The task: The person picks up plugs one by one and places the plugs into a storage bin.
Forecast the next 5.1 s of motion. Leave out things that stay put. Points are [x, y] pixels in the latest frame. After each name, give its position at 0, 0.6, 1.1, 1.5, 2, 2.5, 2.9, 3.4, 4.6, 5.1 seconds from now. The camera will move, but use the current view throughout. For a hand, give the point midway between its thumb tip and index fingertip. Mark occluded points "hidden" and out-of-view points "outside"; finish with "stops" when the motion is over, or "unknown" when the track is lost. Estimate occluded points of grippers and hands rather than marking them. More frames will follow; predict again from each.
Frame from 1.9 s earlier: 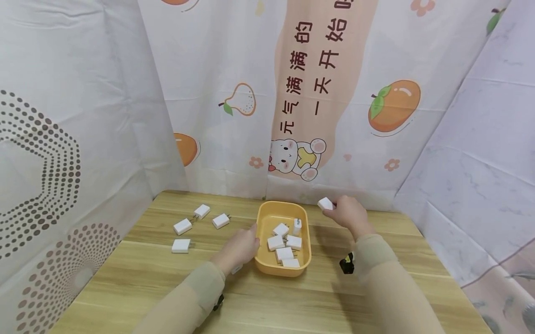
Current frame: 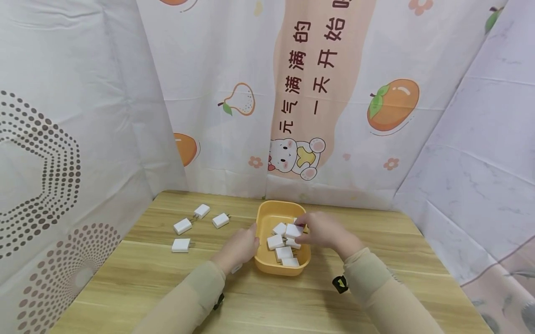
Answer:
white charger plug: [294, 230] [289, 245] [288, 250] stops
left hand: [261, 232] [261, 232] [261, 232] [261, 232] [264, 224] [254, 211] [236, 209] [216, 206] [212, 209] [204, 206]
right hand: [301, 239] [297, 253] [295, 251] [292, 245] [295, 228] [310, 212] [317, 218] [311, 234] [310, 238] [310, 239]

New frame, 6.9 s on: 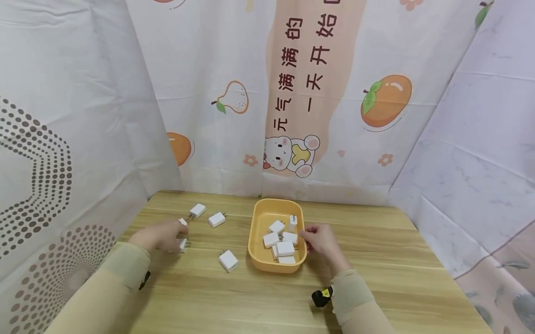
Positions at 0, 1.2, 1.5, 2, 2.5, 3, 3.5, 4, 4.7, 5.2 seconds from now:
white charger plug: [181, 244] [180, 234] [182, 222] [202, 221] [239, 222] [263, 232] [265, 239] [263, 247] stops
left hand: [186, 246] [187, 239] [190, 226] [209, 225] [247, 226] [271, 236] [272, 243] [271, 247] [265, 218] [228, 193]

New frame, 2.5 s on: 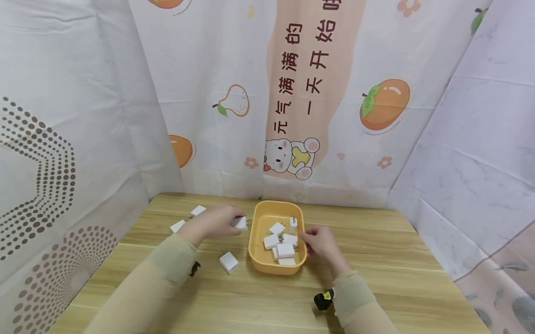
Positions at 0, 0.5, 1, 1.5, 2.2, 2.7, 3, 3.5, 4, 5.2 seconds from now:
white charger plug: [239, 224] [263, 233] [265, 240] [263, 249] stops
left hand: [248, 227] [271, 237] [272, 244] [271, 248] [265, 220] [228, 194] [211, 193] [190, 191] [190, 196] [180, 232]

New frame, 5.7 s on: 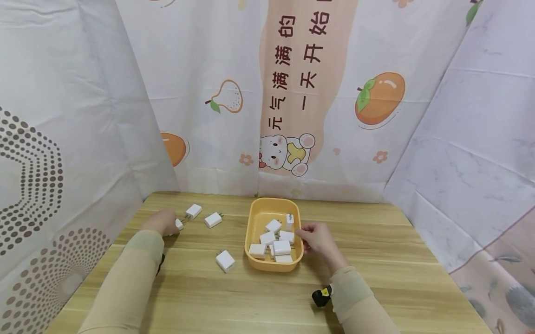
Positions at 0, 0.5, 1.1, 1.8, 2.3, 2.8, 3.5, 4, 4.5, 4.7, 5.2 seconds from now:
white charger plug: [177, 225] [182, 220] [193, 208] [213, 212] [221, 209] [242, 206] [255, 209] [259, 211] [264, 220] [264, 221] [259, 227]
left hand: [177, 233] [184, 227] [199, 213] [221, 217] [228, 214] [250, 211] [262, 213] [266, 215] [269, 226] stops

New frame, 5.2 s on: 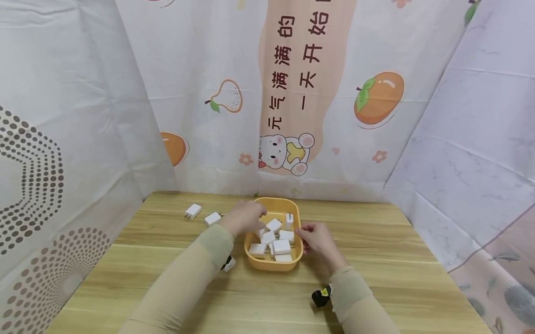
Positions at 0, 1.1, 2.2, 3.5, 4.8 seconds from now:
white charger plug: [212, 219] [212, 219] [212, 219] [216, 216] [227, 206]
left hand: [270, 222] [244, 196] [208, 191] [218, 225] [232, 211]

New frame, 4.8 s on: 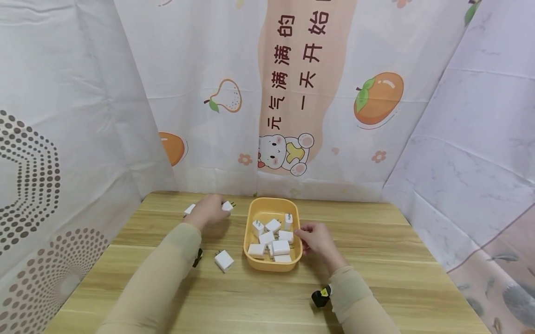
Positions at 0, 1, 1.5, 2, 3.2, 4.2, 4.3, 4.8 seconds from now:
white charger plug: [227, 207] [238, 200] [248, 198] [258, 196] [273, 216] [269, 222] stops
left hand: [231, 211] [247, 204] [255, 202] [266, 199] [276, 219] [272, 206] [268, 204] [236, 196]

